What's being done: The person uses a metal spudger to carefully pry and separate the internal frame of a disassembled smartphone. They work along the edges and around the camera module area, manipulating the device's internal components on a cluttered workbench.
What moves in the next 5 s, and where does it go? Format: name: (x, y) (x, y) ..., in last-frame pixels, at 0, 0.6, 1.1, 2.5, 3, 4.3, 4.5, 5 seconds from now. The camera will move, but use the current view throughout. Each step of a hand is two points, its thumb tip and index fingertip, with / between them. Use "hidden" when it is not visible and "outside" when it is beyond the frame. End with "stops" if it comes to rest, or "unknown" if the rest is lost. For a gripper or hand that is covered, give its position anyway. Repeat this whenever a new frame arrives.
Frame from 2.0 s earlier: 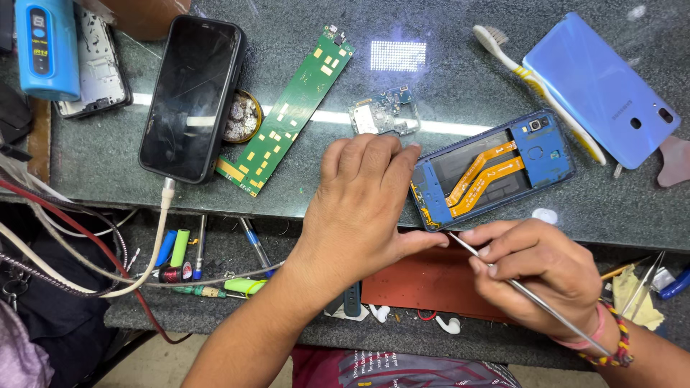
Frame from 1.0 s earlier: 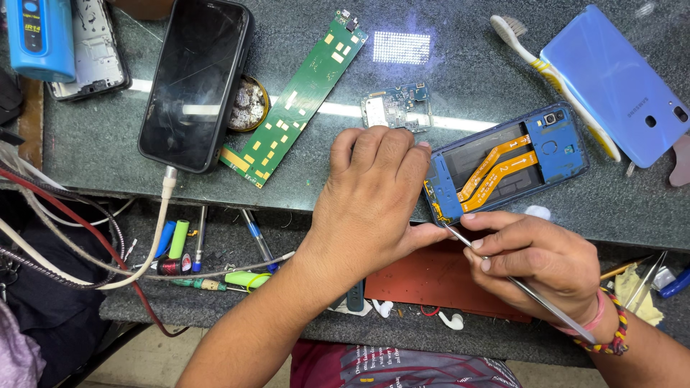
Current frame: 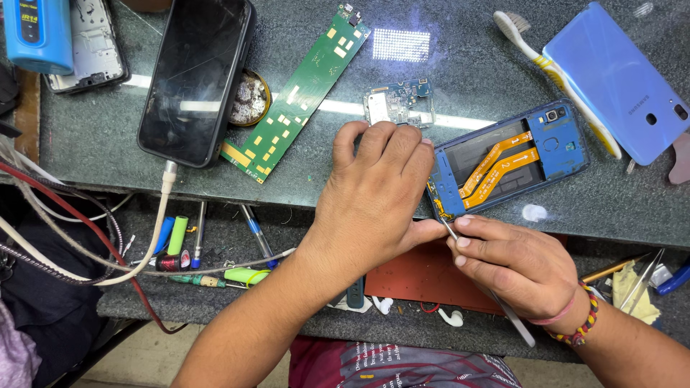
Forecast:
metal tweezers used as a spudger: (488, 282) (487, 275) (502, 279) (480, 271) (476, 264) (511, 268) (500, 258) (510, 264)
right hand: (459, 260)/(463, 256) (463, 265)/(457, 256) (461, 252)/(466, 253) (447, 238)/(444, 234) (438, 225)/(438, 224) (455, 228)/(461, 223) (448, 222)/(456, 216) (457, 228)/(465, 223)

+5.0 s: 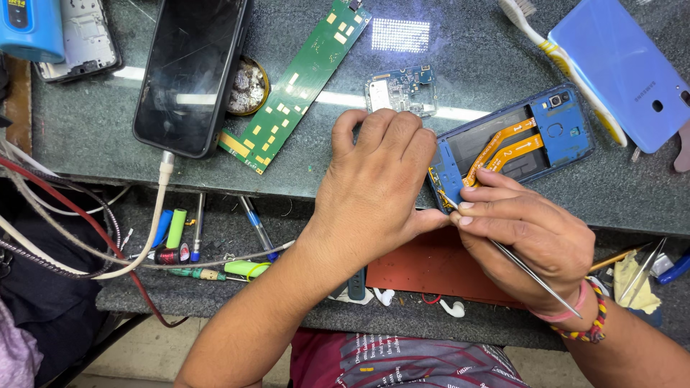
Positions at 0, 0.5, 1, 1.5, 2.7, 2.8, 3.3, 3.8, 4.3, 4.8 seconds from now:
metal tweezers used as a spudger: (511, 257) (509, 251) (511, 248) (520, 244) (512, 251) (507, 254) (506, 255) (509, 253) (507, 251) (490, 255)
right hand: (458, 221)/(466, 215) (456, 219)/(464, 214) (455, 221)/(461, 215) (464, 212)/(475, 207) (456, 225)/(463, 219) (458, 227)/(461, 223) (455, 226)/(461, 226) (457, 224)/(462, 222) (454, 225)/(459, 220) (445, 227)/(449, 221)

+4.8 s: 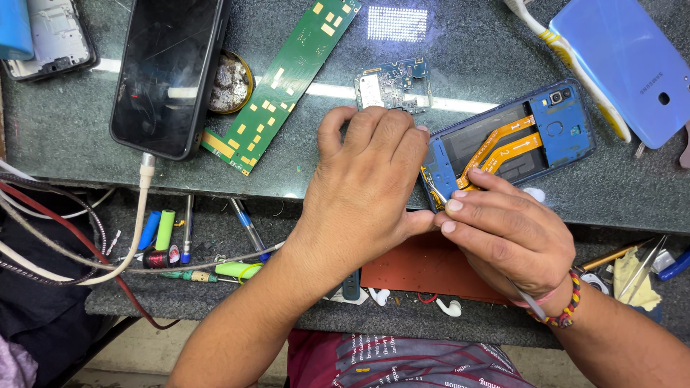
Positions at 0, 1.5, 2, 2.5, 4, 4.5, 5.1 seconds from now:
opened blue smartphone with orange flex cables: (507, 145) (506, 162) (505, 162) (502, 160) (503, 166) (453, 118) (421, 134)
metal tweezers used as a spudger: (488, 255) (533, 250) (525, 246) (525, 241) (642, 220) (635, 213) (598, 258)
left hand: (433, 219)/(422, 134) (420, 191)/(425, 172) (410, 152)/(403, 149) (384, 150)/(380, 155) (438, 244)/(453, 200) (461, 238)/(471, 192) (483, 226)/(484, 182)
right hand: (442, 226)/(445, 220) (468, 222)/(488, 222) (461, 220)/(479, 215) (460, 223)/(481, 212) (591, 203)/(615, 199) (588, 182)/(621, 189) (522, 212)/(555, 231)

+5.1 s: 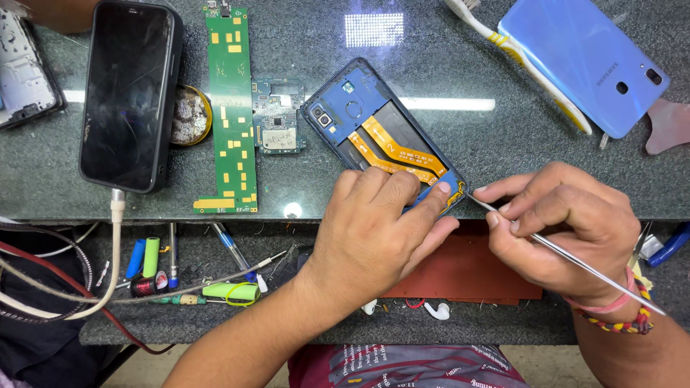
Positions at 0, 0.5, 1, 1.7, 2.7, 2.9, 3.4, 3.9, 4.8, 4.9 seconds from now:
opened blue smartphone with orange flex cables: (384, 142) (385, 142) (384, 143) (393, 138) (397, 141) (398, 142) (400, 143) (401, 148) (401, 164) (401, 166)
metal tweezers used as a spudger: (566, 254) (557, 258) (519, 243) (524, 255) (518, 238) (510, 217) (513, 218) (507, 202) (494, 224) (490, 222)
left hand: (451, 230)/(446, 187) (448, 229)/(446, 190) (447, 232)/(446, 191) (444, 233)/(446, 200) (443, 239)/(448, 205) (442, 239)/(449, 205) (444, 240)/(450, 207) (445, 242)/(446, 211) (445, 246)/(430, 147) (444, 247)/(429, 149)
right hand: (490, 212)/(523, 229) (484, 206)/(518, 225) (468, 204)/(496, 213) (473, 218)/(495, 222) (470, 203)/(491, 206) (462, 184)/(482, 186) (464, 185)/(485, 187) (462, 170)/(477, 167) (453, 185)/(462, 181) (450, 182)/(456, 178)

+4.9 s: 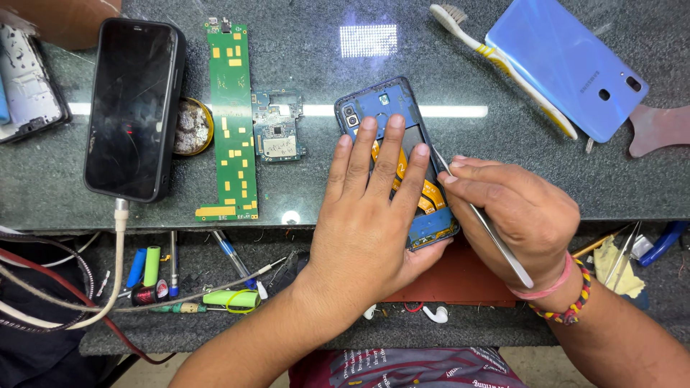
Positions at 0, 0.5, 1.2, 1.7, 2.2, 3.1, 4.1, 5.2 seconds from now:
opened blue smartphone with orange flex cables: (396, 166) (395, 167) (401, 169) (387, 187) (382, 192) (384, 189) (402, 213) (407, 203)
metal tweezers used as a spudger: (482, 217) (492, 225) (538, 187) (551, 202) (543, 203) (528, 224) (485, 226) (530, 284)
left hand: (439, 244)/(422, 148) (439, 241)/(420, 145) (443, 242)/(423, 149) (429, 255)/(406, 202) (397, 242)/(418, 194) (394, 247)/(420, 204) (410, 271)/(438, 229) (423, 262)/(434, 240)
right hand: (442, 180)/(448, 175) (452, 188)/(456, 181) (465, 158)/(478, 146) (475, 182)/(493, 181) (475, 180)/(492, 179) (464, 185)/(484, 182) (456, 195)/(454, 193) (462, 278)/(488, 272)

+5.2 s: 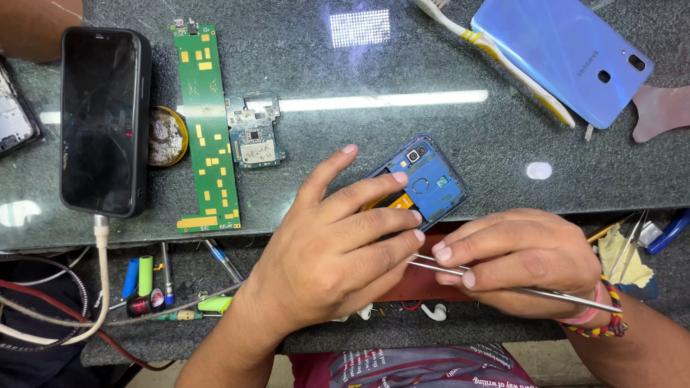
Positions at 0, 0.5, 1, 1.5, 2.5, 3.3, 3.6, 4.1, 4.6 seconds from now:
metal tweezers used as a spudger: (514, 286) (599, 231) (565, 235) (553, 244) (528, 246) (507, 238) (519, 249) (503, 232) (496, 231)
left hand: (404, 265)/(413, 243) (409, 251)/(398, 218) (405, 251)/(405, 197) (405, 252)/(408, 186) stops
right hand: (448, 278)/(471, 274) (521, 210)/(544, 208) (483, 196)/(514, 206) (481, 198)/(512, 211) (466, 192)/(493, 205) (458, 189)/(479, 203) (462, 189)/(489, 205) (458, 186)/(476, 195) (451, 181)/(460, 188)

